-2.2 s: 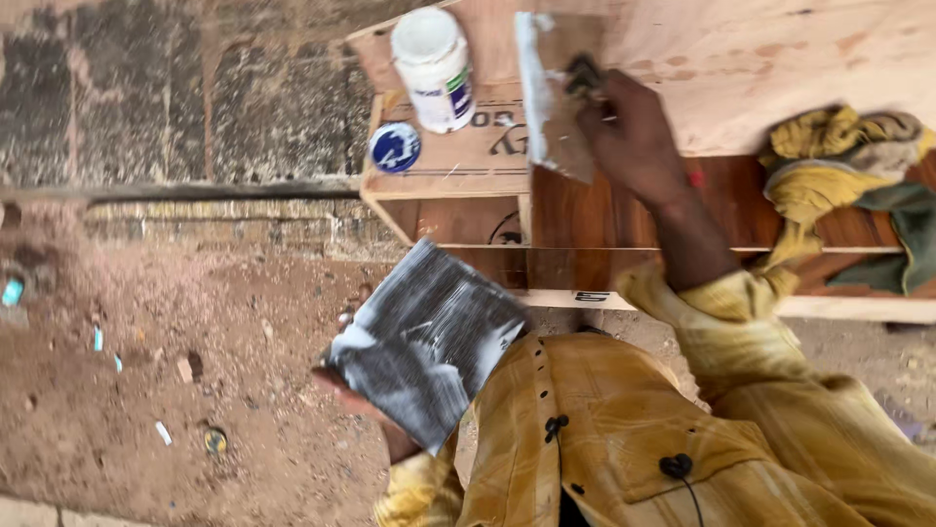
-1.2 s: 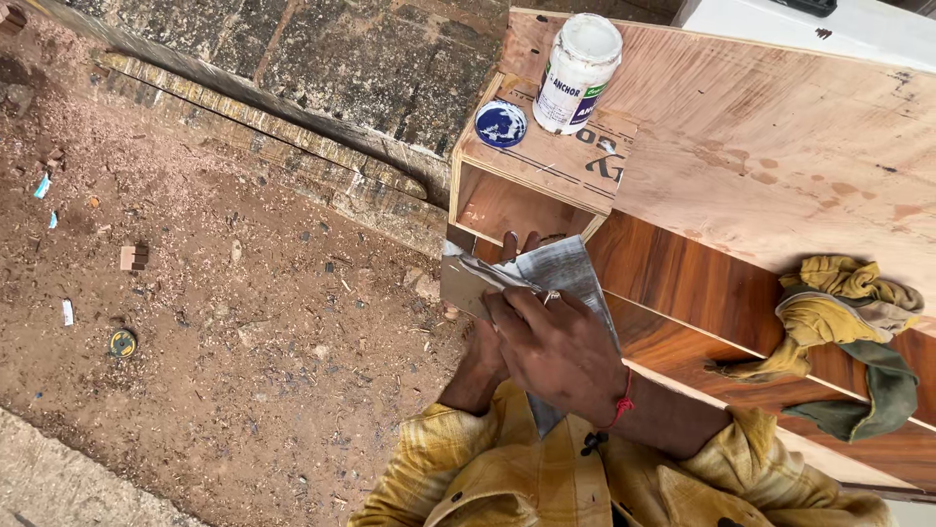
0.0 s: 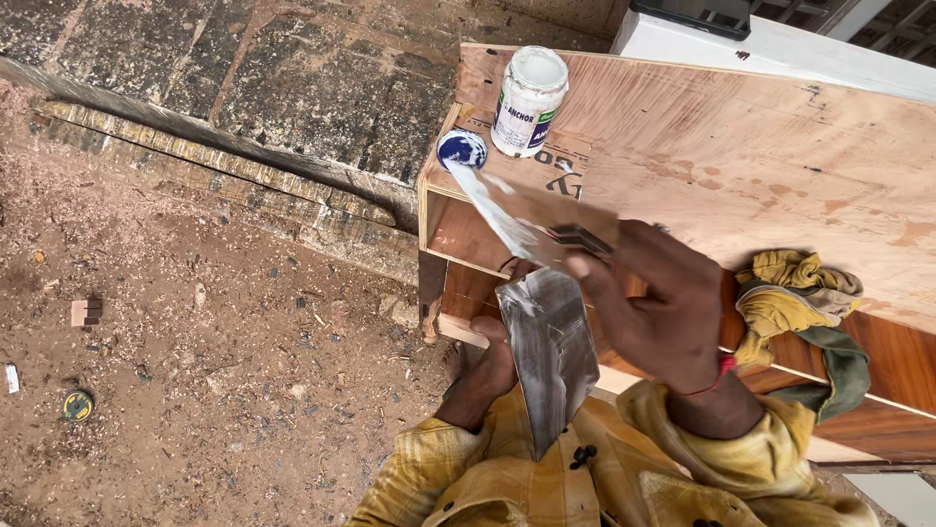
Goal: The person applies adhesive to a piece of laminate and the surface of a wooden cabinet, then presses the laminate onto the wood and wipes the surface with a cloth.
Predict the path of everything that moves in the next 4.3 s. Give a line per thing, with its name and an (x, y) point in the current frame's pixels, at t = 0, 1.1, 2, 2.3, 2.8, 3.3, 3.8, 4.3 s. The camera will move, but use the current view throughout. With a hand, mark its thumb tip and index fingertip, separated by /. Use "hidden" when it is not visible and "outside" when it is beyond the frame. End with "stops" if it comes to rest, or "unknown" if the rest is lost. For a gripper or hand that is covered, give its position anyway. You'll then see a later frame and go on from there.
square wood-grain laminate piece with dark back: (550, 351) (549, 351) (525, 347) (513, 335) (550, 287) (551, 275) (543, 279) (521, 293)
flat brown glue spreader card: (534, 222) (514, 202) (548, 301) (573, 365) (643, 366) (737, 375) (624, 354) (726, 351)
left hand: (498, 314)/(557, 319) (501, 308)/(559, 325) (446, 311)/(510, 310) (441, 290)/(490, 274) (452, 242)/(510, 210) (446, 217)/(509, 185) (455, 215)/(516, 186) (448, 229)/(505, 197)
right hand: (578, 263)/(579, 237) (575, 214)/(562, 201) (594, 296)/(585, 289) (612, 360)/(604, 351) (668, 375)/(664, 369) (763, 390)/(762, 383) (660, 382)/(643, 370) (763, 366)/(759, 356)

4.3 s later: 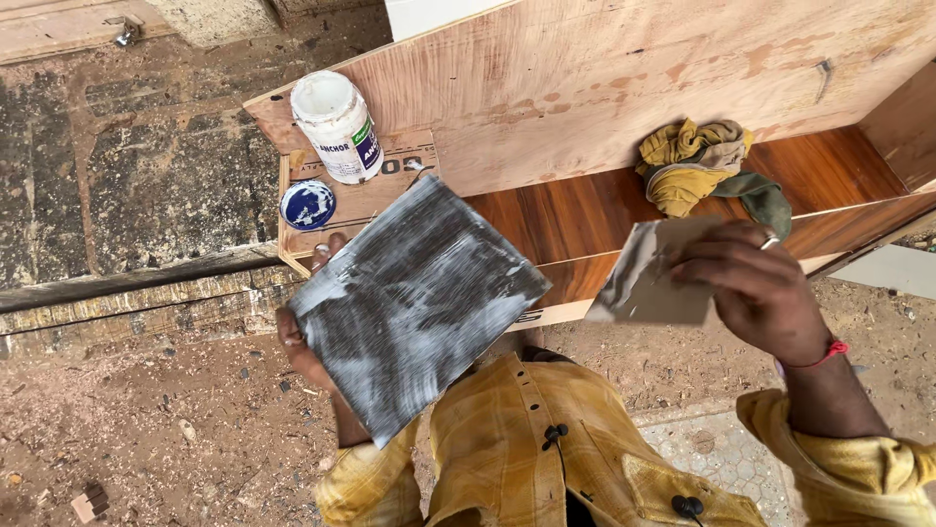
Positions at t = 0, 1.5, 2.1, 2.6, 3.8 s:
square wood-grain laminate piece with dark back: (414, 307) (199, 417) (318, 354) (531, 299) (489, 193)
flat brown glue spreader card: (655, 272) (372, 200) (363, 227) stops
left hand: (308, 281)/(355, 223) (183, 360)/(216, 298) (229, 351)/(260, 295) (408, 310)/(432, 266) (516, 235)/(501, 175)
right hand: (693, 277)/(680, 271) (390, 223)/(390, 220) (452, 309)/(450, 285) (555, 288)/(563, 248) (487, 203)/(480, 227)

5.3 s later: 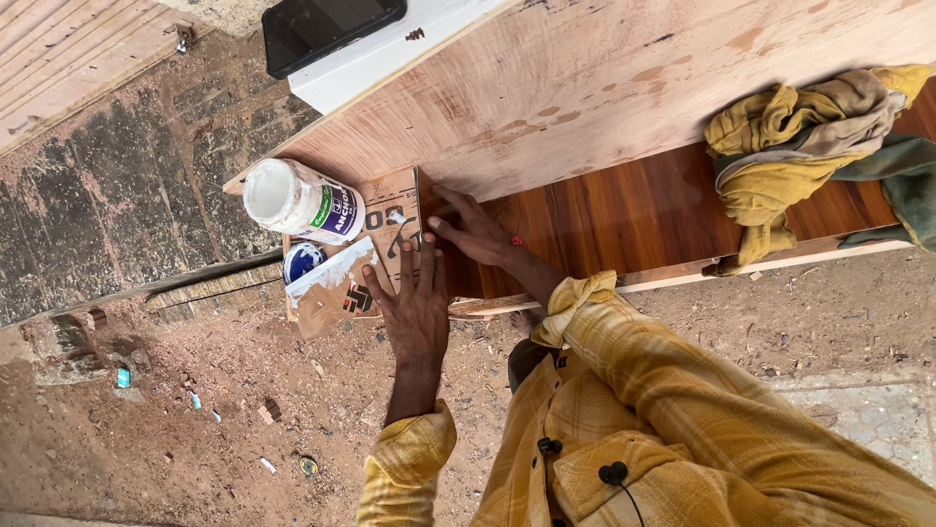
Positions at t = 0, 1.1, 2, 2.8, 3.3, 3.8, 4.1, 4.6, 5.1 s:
square wood-grain laminate piece with dark back: (445, 246) (440, 247) (449, 240) (453, 243) (433, 230) (438, 223) (440, 224) (433, 233) (438, 257)
left hand: (444, 287)/(436, 251) (444, 272)/(416, 219) (427, 223)/(418, 170) (452, 232)/(431, 188) (452, 288)/(435, 249) (449, 288)/(439, 244) (443, 285)/(434, 238) (441, 288)/(432, 249) (444, 294)/(423, 253)
right hand: (435, 221)/(443, 187) (416, 215)/(411, 169) (484, 300)/(472, 255) (462, 228)/(466, 201) (469, 307)/(468, 239) (470, 300)/(470, 234) (458, 276)/(460, 230) (434, 227)/(435, 197) (424, 216)/(418, 181)

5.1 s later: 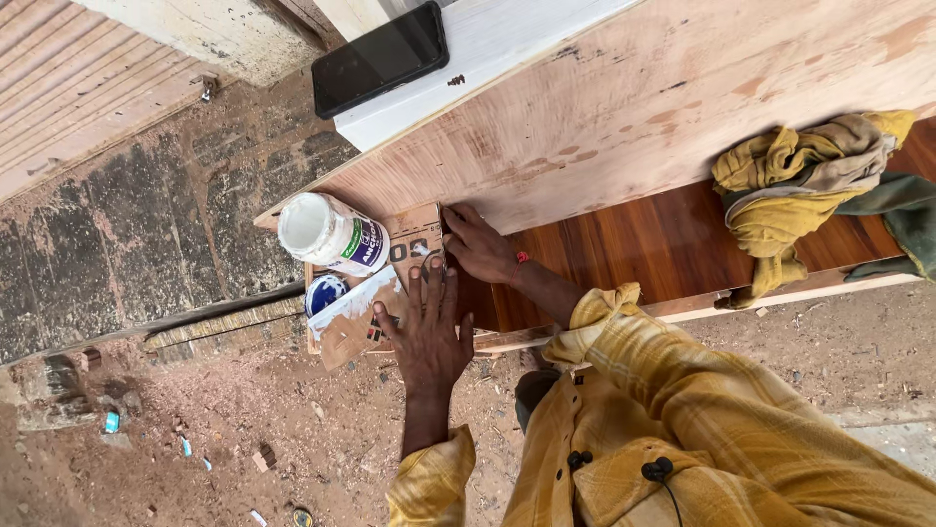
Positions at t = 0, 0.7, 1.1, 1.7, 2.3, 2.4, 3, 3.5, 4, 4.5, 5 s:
square wood-grain laminate piece with dark back: (459, 275) (461, 259) (470, 264) (482, 270) (474, 260) stops
bundled yellow and green cloth: (804, 190) (804, 190) (804, 190) (804, 190) (804, 190) (804, 190) (804, 190) (794, 190) (535, 249) (507, 258) (512, 267)
left hand: (470, 311)/(450, 269) (475, 319)/(449, 265) (478, 312)/(454, 260) (483, 315)/(459, 259) (481, 311)/(453, 257) (480, 314)/(451, 261) (474, 315)/(447, 266) (472, 314)/(446, 266) (489, 323)/(476, 273) (491, 326)/(437, 272) (491, 323)/(451, 284)
right hand: (447, 234)/(440, 201) (433, 226)/(443, 191) (438, 223)/(449, 189) (445, 221)/(452, 189) (462, 232)/(452, 210) (459, 226)/(453, 200) (501, 278)/(502, 257) (736, 194)/(806, 167) (505, 259)/(517, 240) (504, 292)/(505, 267) (505, 318)/(512, 285)

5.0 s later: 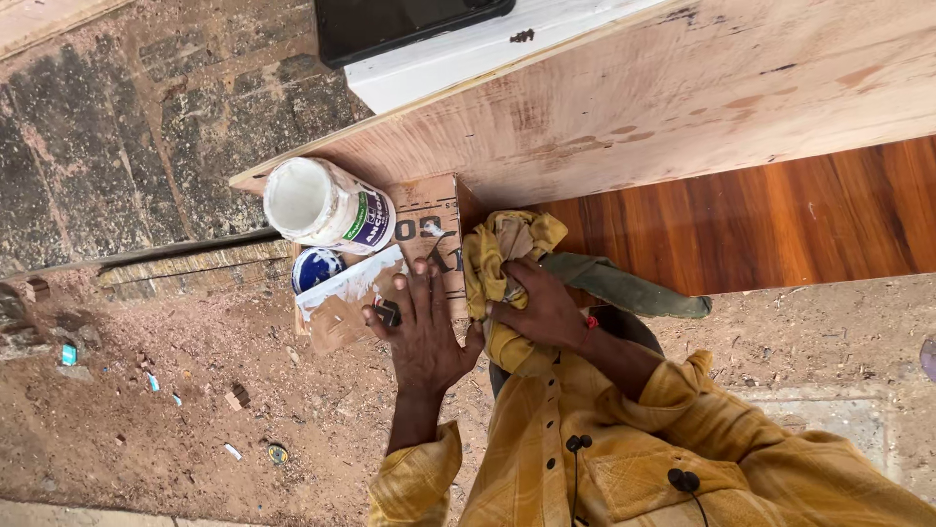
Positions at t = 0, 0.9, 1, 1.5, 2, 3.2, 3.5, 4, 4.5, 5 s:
bundled yellow and green cloth: (515, 274) (499, 306) (498, 293) (497, 301) (505, 274) (695, 236) (695, 236) (695, 236) (678, 256) (534, 271)
left hand: (475, 316)/(431, 268) (470, 328)/(435, 272) (472, 328)/(437, 273) (483, 332)/(436, 274) (469, 319)/(433, 271) (480, 329)/(460, 282) (489, 327)/(475, 280) (506, 314)/(488, 283) (491, 297)/(497, 279) (482, 305)/(513, 289)
right hand: (491, 310)/(501, 271) (483, 294)/(493, 265) (482, 273)/(491, 245) (484, 282)/(493, 256) (502, 240)/(498, 224) (508, 310)/(499, 285) (507, 311)/(505, 286) (515, 322)/(511, 301) (611, 250)/(657, 205) (516, 304)/(521, 264)

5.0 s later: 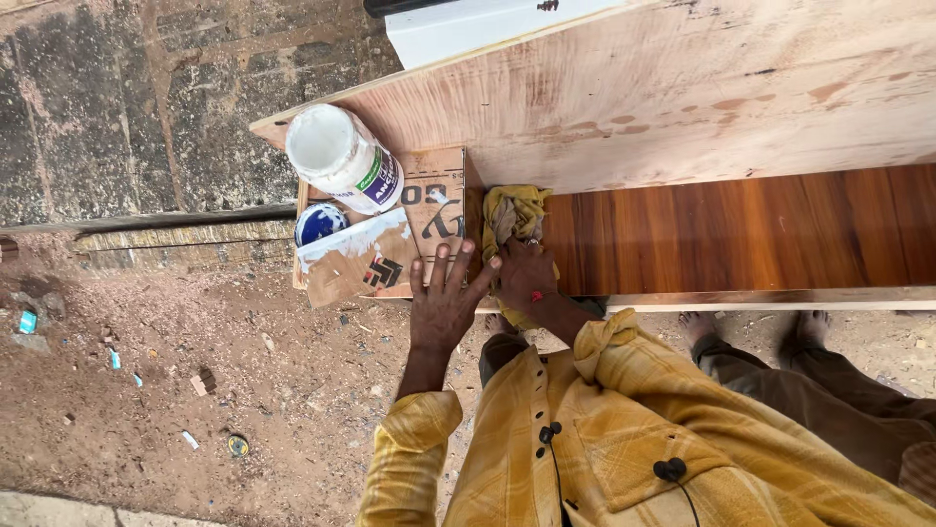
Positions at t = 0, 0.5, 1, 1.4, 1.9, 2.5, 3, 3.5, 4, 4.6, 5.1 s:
bundled yellow and green cloth: (515, 234) (516, 233) (508, 286) (470, 285) (448, 246) (450, 246) (448, 242) (445, 233) (445, 241) (471, 251) (476, 265)
left hand: (465, 280)/(495, 260) (490, 293)/(490, 253) (485, 288)/(468, 242) (443, 283)/(419, 239) (440, 298)/(419, 254) (436, 291)/(418, 246) (433, 285)/(415, 241) (433, 287)/(415, 242) (434, 288)/(418, 245) (433, 290)/(413, 245) (436, 282)/(417, 237)
right hand: (498, 287)/(504, 249) (501, 243)/(507, 212) (498, 276)/(493, 241) (466, 284)/(465, 257) (451, 236)/(462, 207) (448, 216)/(450, 206) (449, 209)/(457, 195) (457, 212)/(469, 200) (455, 204)/(455, 188) (482, 220)/(488, 194) (490, 249)/(494, 248)

